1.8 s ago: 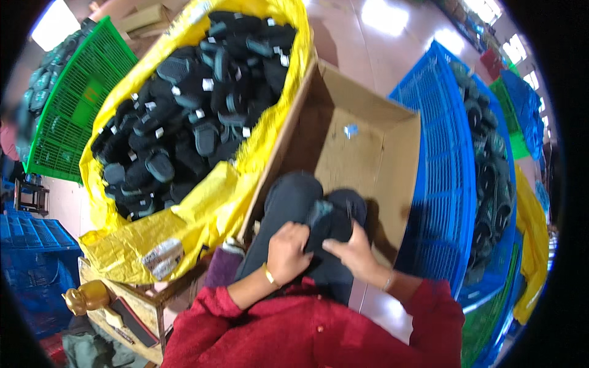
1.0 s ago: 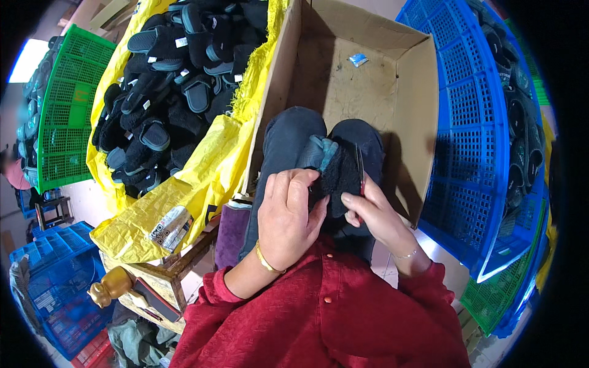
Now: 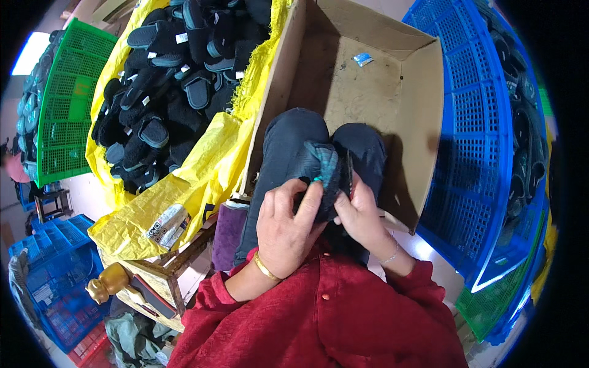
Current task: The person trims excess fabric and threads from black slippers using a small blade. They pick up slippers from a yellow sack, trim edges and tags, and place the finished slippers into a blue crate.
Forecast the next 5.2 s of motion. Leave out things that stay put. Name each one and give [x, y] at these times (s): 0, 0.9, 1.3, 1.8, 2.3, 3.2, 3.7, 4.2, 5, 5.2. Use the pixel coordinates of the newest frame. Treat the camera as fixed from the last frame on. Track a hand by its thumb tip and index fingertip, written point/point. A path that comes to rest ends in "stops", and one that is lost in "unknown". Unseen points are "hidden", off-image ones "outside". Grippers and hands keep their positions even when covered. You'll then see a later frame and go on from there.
black slipper with green plaid upper: [324, 179] [321, 237] [314, 228] [317, 220] [317, 214] [329, 186] [326, 187] [340, 176] [352, 168] [352, 168]
red-handled thread snips: [351, 177] [338, 222] [328, 213] [336, 208] [338, 199] [362, 147] [354, 136] hidden hidden hidden
left hand: [317, 222]/[316, 185] [293, 253]/[316, 211] [290, 239]/[306, 209] [297, 237]/[305, 204] [297, 219]/[305, 197] [323, 164]/[319, 136] [315, 168]/[319, 139] [329, 144]/[336, 129] [346, 142]/[352, 126] [339, 157]/[349, 132]
right hand: [329, 191]/[328, 174] [323, 260]/[339, 214] [319, 242]/[334, 206] [328, 238]/[336, 201] [329, 220]/[342, 194] [346, 167]/[355, 137] [335, 167]/[351, 142] [347, 148]/[370, 135] [357, 163]/[365, 166] [361, 176]/[369, 179]

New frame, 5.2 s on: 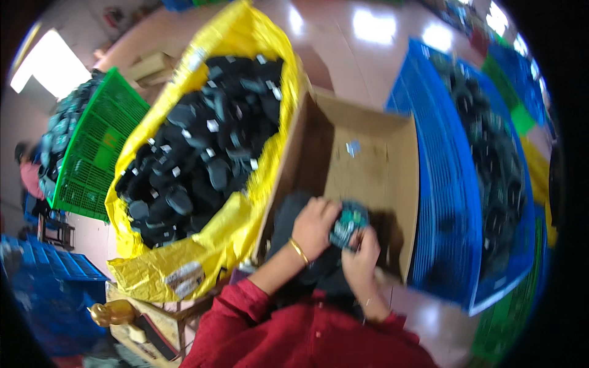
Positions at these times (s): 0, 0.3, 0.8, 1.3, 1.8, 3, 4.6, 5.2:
black slipper with green plaid upper: [342, 232] [342, 238] [340, 259] [332, 259] [329, 262] [327, 261] [338, 268] [357, 246]
red-handled thread snips: hidden [334, 259] [367, 238] [359, 233] [364, 234] [359, 240] [373, 239] [418, 227]
left hand: [333, 225]/[339, 205] [335, 231]/[334, 227] [316, 266]/[324, 254] [343, 271]/[359, 254] [331, 278]/[347, 264] [331, 282]/[343, 261] [358, 274]/[369, 263] [311, 257]/[303, 223]
right hand: [350, 237]/[356, 238] [333, 256]/[338, 253] [351, 240]/[354, 239] [363, 235]/[357, 241] [361, 237]/[352, 243] [353, 249]/[349, 231] [364, 244]/[359, 242] [415, 226]/[400, 222]

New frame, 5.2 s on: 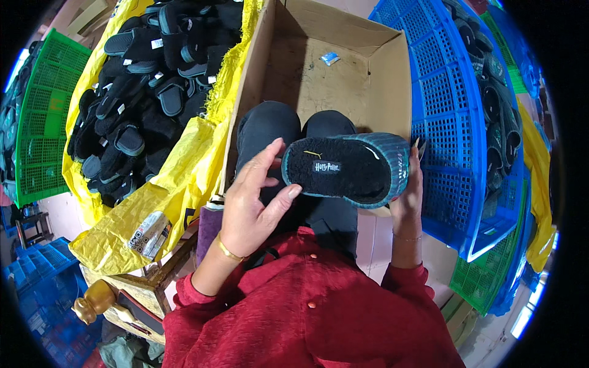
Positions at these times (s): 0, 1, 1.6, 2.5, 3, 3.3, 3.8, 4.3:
black slipper with green plaid upper: [346, 169] [369, 156] hidden hidden hidden hidden hidden hidden
black slipper with green plaid upper: hidden hidden [174, 169] [185, 158] [152, 122] [285, 151] [325, 222] [326, 228]
red-handled thread snips: [419, 152] [442, 153] [413, 148] [378, 142] [374, 138] [360, 152] [370, 200] [368, 210]
left hand: [294, 188]/[279, 142] [285, 149]/[290, 149] [215, 176]/[213, 176] [192, 165]/[181, 172] [147, 137]/[142, 129] [258, 194]/[241, 172] [304, 222]/[301, 199] [325, 218]/[323, 213]
right hand: [416, 151]/[396, 144] [419, 163]/[432, 140] [413, 141]/[406, 139] [361, 141]/[356, 142] [357, 136]/[349, 139] [366, 155]/[341, 167] [349, 224]/[343, 198] [346, 227]/[341, 203]

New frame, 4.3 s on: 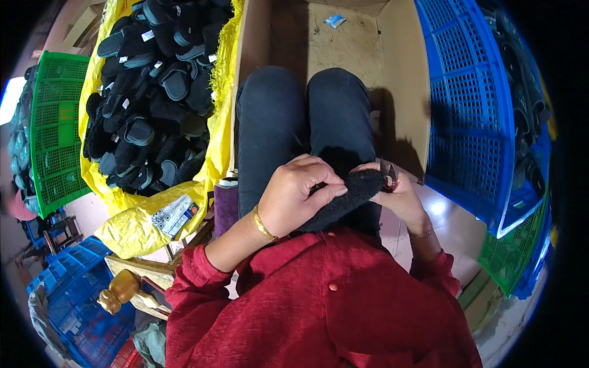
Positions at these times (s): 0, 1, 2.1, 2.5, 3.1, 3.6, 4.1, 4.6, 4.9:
black slipper with green plaid upper: [341, 199] [340, 198] [334, 176] [282, 152] [281, 127] [295, 113] [378, 134] [379, 136] [347, 141]
red-handled thread snips: [387, 177] [369, 171] [376, 126] [385, 132] [394, 109] [373, 150] [436, 113] [437, 151] [403, 152]
left hand: [338, 188]/[335, 182] [337, 159]/[334, 160] [334, 180]/[320, 142] [250, 105]/[281, 102] [247, 91]/[276, 82] [243, 75]/[277, 72] [354, 89]/[345, 67] [363, 136]/[354, 135] [340, 137]/[326, 138]
right hand: [364, 197]/[358, 170] [373, 175]/[387, 173] [367, 128]/[361, 147] [357, 140]/[359, 141] [366, 119]/[364, 124] [347, 151]/[354, 138] [411, 119]/[407, 106] [399, 168]/[415, 141] [352, 182]/[374, 148]

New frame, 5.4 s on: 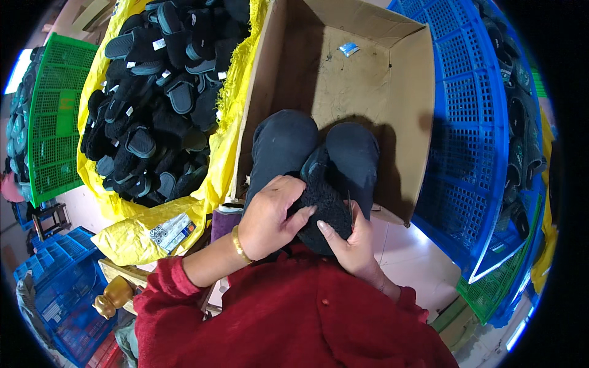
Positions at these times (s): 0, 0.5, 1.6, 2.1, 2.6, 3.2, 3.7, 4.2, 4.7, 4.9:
black slipper with green plaid upper: [322, 202] [311, 199] [312, 213] [316, 225] [318, 226] [320, 216] [347, 209] [335, 201] [320, 192] [302, 162]
red-handled thread snips: [351, 208] [334, 207] [328, 250] [350, 198] [333, 184] [342, 244] [350, 229] [359, 212] [336, 175] [318, 154]
left hand: [310, 210]/[302, 197] [294, 231]/[295, 212] [324, 164]/[320, 154] [318, 169]/[313, 165] [321, 166]/[318, 161] [305, 197]/[298, 183] [345, 212]/[338, 200] [338, 178]/[335, 176] [301, 202]/[304, 188] [295, 190]/[295, 178]
right hand: [318, 226]/[331, 209] [308, 226]/[315, 206] [309, 264]/[331, 232] [348, 203]/[355, 197] [332, 191]/[349, 192] [318, 270]/[345, 230] [351, 240]/[376, 223] [337, 223]/[361, 202] [314, 200]/[323, 179] [296, 185]/[297, 161]

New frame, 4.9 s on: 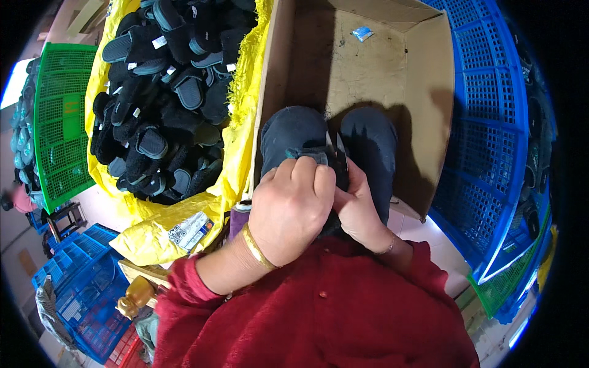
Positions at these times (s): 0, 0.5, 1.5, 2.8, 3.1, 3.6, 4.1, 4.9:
black slipper with green plaid upper: [322, 167] [336, 192] [356, 183] [294, 181] [320, 188] [335, 183] [341, 186] [321, 180]
red-handled thread snips: [338, 156] [368, 165] [395, 192] [324, 161] [353, 176] [365, 191] [371, 189] [345, 169]
left hand: [315, 197]/[316, 188] [315, 227]/[324, 190] [335, 217]/[336, 204] [367, 295]/[372, 295] [323, 223]/[289, 208] [322, 208]/[311, 193] [330, 212]/[322, 197] [332, 226]/[319, 202]
right hand: [315, 189]/[316, 164] [341, 182]/[342, 165] [367, 217]/[371, 184] [292, 196]/[300, 170] [326, 215]/[332, 181] [345, 208]/[353, 195] [350, 214]/[352, 192] [321, 193]/[317, 170]

